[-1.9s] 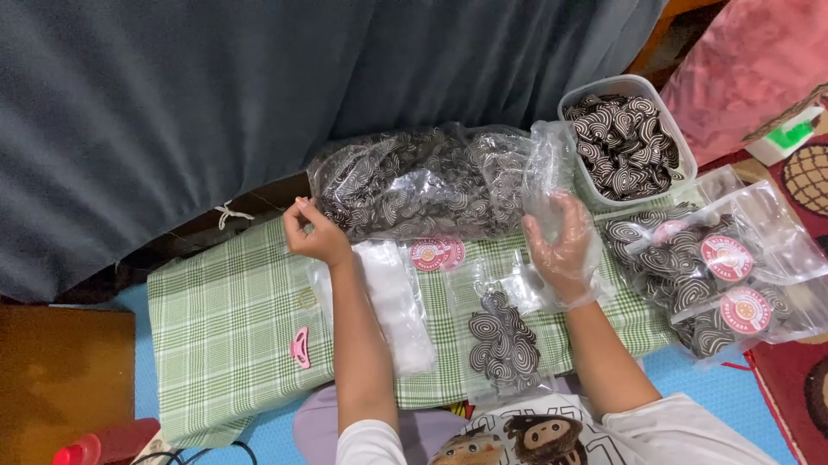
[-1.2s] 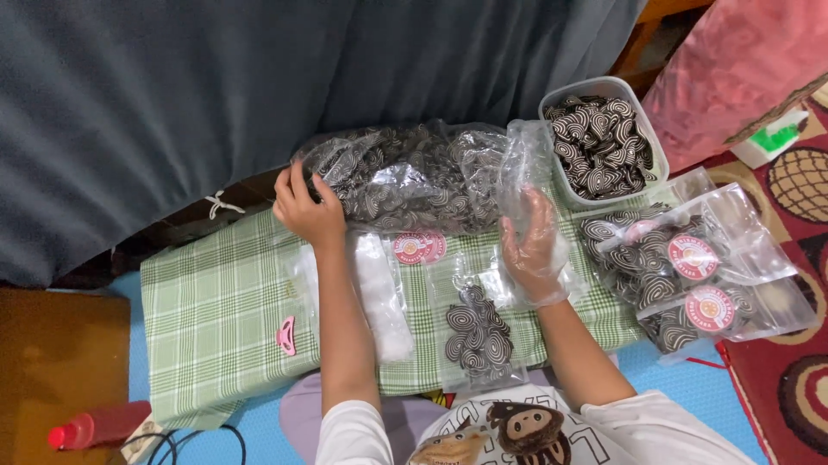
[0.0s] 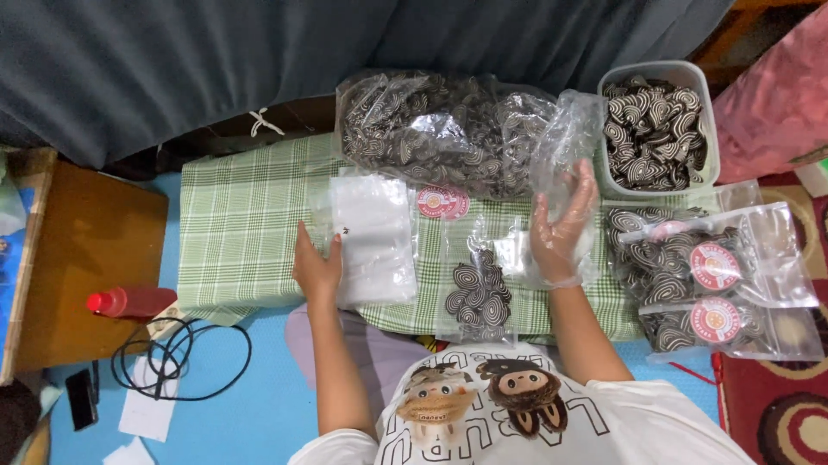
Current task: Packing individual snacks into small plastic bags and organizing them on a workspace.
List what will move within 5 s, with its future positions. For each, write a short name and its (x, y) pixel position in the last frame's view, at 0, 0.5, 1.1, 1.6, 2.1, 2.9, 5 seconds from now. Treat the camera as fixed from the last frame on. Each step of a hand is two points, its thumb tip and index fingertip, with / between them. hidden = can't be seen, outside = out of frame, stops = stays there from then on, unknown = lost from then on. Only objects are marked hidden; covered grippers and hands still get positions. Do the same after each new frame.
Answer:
large plastic bag of spiral snacks: (466, 134) (450, 124) stops
small clear empty plastic packets: (528, 256) (528, 256) (533, 234) (538, 230) (544, 224) (546, 234) (560, 229)
left hand: (337, 239)/(301, 223) (358, 236)/(332, 209) (488, 322)/(484, 277) (488, 317)/(482, 273) stops
right hand: (540, 189)/(577, 157) (554, 268)/(558, 245) (534, 256)/(517, 229) (555, 207)/(549, 211) (552, 237)/(551, 198) (553, 263)/(553, 245) (559, 294)/(558, 270)

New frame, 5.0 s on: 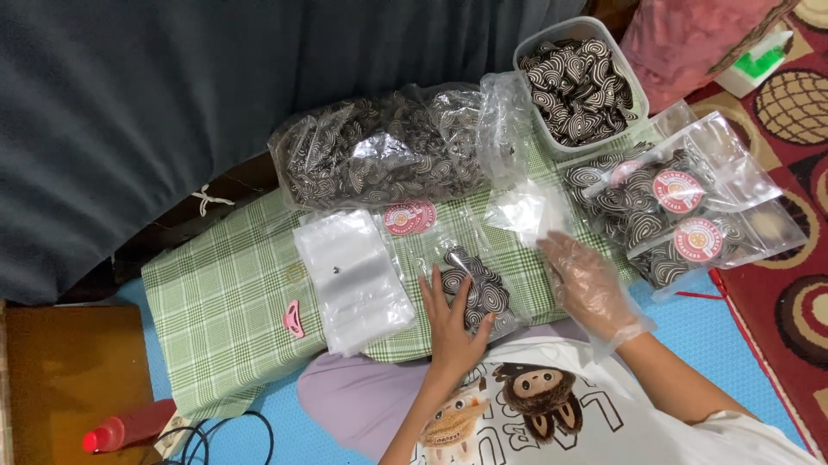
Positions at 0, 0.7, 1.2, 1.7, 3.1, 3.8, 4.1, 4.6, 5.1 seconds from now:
small partly filled zip pouch: (471, 279) (478, 283) (429, 209) (432, 197) stops
brown spiral snack piece: hidden hidden hidden hidden hidden (547, 54) (442, 151) (424, 180) (417, 173)
left hand: (492, 311)/(469, 274) (477, 311)/(436, 279) (458, 234)/(387, 217) (460, 218)/(400, 201) (448, 219)/(409, 202) (448, 220)/(404, 212) (449, 219)/(407, 207) stops
right hand: (552, 269)/(543, 248) (503, 275)/(500, 250) (455, 204)/(457, 210) (448, 205)/(465, 211) (573, 76)/(548, 52) (566, 65)/(572, 41) (472, 142)/(450, 130) (446, 173)/(412, 170) (415, 170)/(405, 158)

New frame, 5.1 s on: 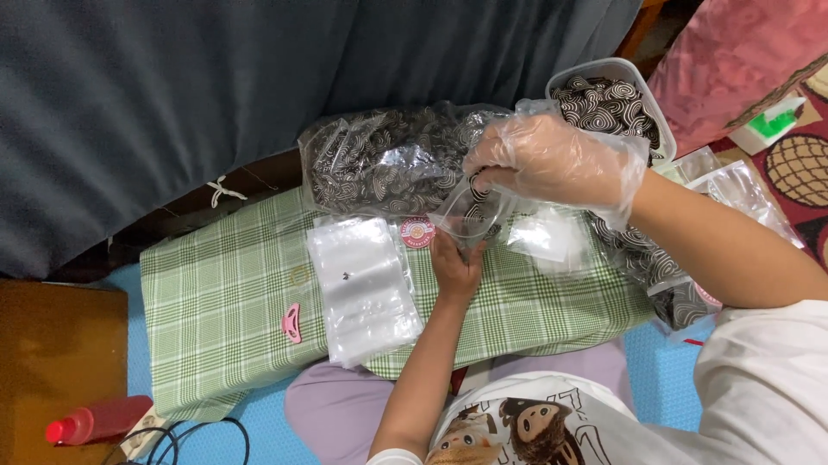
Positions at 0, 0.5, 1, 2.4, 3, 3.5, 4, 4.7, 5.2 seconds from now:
small partly filled zip pouch: (470, 213) (473, 214) (473, 212) (473, 215) (491, 212) stops
brown spiral snack piece: hidden hidden hidden hidden hidden hidden (604, 120) (557, 145) hidden
left hand: (484, 242)/(434, 226) (483, 240)/(444, 225) (483, 241)/(443, 226) (500, 249)/(438, 225) (489, 247)/(463, 221) stops
right hand: (480, 186)/(467, 173) (610, 73)/(622, 89) (622, 107)/(608, 102) (512, 202)/(499, 212) (575, 127)/(563, 136) (645, 119)/(620, 115) (626, 121)/(613, 117) (593, 144)/(581, 126) (552, 141)/(536, 114)

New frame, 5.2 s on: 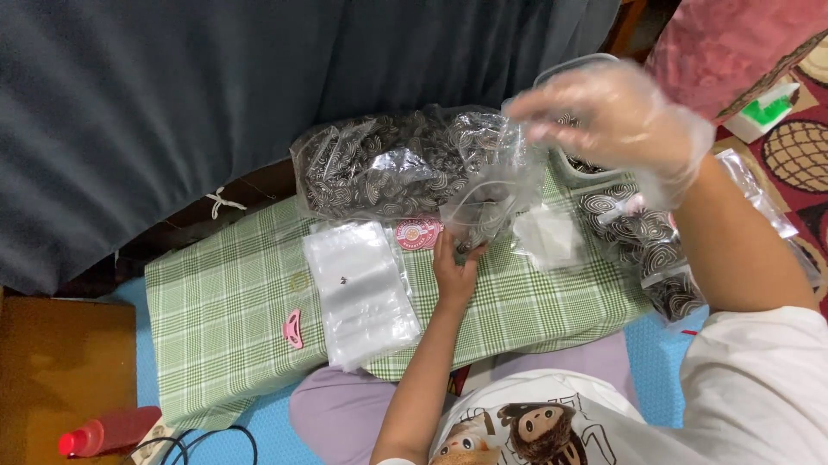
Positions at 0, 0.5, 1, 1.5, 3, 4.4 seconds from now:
brown spiral snack piece: hidden hidden (628, 97) (504, 178) hidden hidden
right hand: (536, 142)/(518, 115) (649, 100)/(612, 95) (650, 103)/(641, 88) (527, 175)/(521, 161) (616, 90)/(603, 65) (612, 105)/(574, 108)

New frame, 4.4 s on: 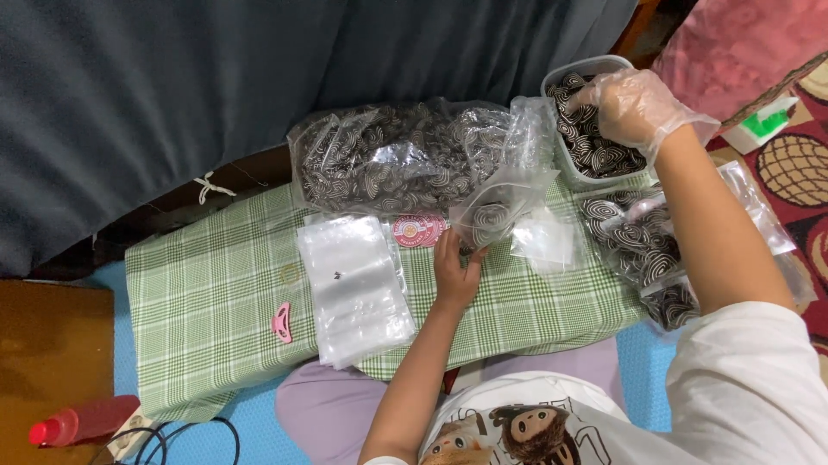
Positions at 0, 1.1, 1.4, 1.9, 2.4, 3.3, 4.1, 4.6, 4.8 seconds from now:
small partly filled zip pouch: (492, 213) (491, 213) (488, 217) (491, 235) (486, 241) (480, 243) (474, 231) (474, 227) (476, 224)
brown spiral snack piece: (574, 103) (522, 177) hidden hidden hidden hidden hidden hidden hidden
left hand: (484, 246)/(467, 224) (484, 246)/(465, 220) (487, 247)/(458, 215) (491, 249)/(454, 216) (515, 267)/(463, 213) (495, 254)/(458, 221) (500, 251)/(449, 216) (507, 254)/(439, 219) (495, 248)/(438, 219)
right hand: (618, 110)/(580, 111) (541, 157)/(537, 169) (513, 190)/(500, 193) (512, 261)/(532, 243) (494, 233)/(501, 242) (493, 250)/(509, 248) (507, 229)/(508, 228) (487, 217)/(478, 227) (500, 213)/(487, 221)

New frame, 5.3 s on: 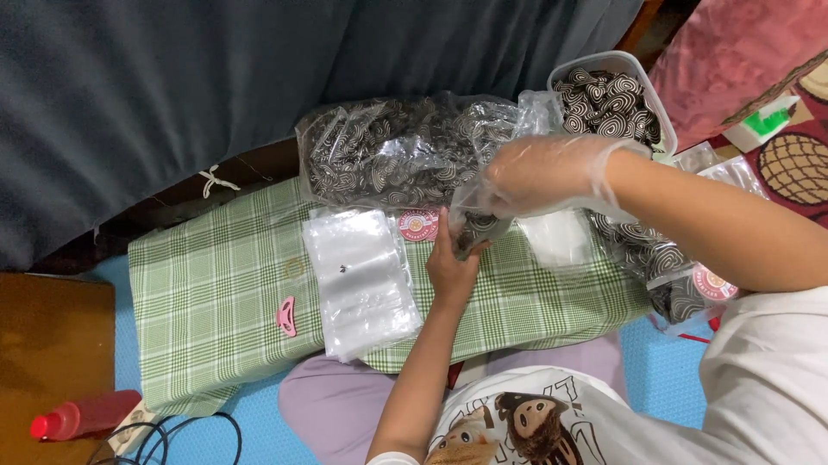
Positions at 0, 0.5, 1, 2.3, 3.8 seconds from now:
left hand: (487, 243)/(441, 211) (488, 246)/(442, 209) (492, 245)/(439, 212) (437, 234)/(440, 225) (477, 254)/(447, 221)
right hand: (497, 200)/(509, 215) (492, 241)/(493, 227) (515, 240)/(512, 228) (512, 218)/(496, 216) (530, 198)/(480, 196)

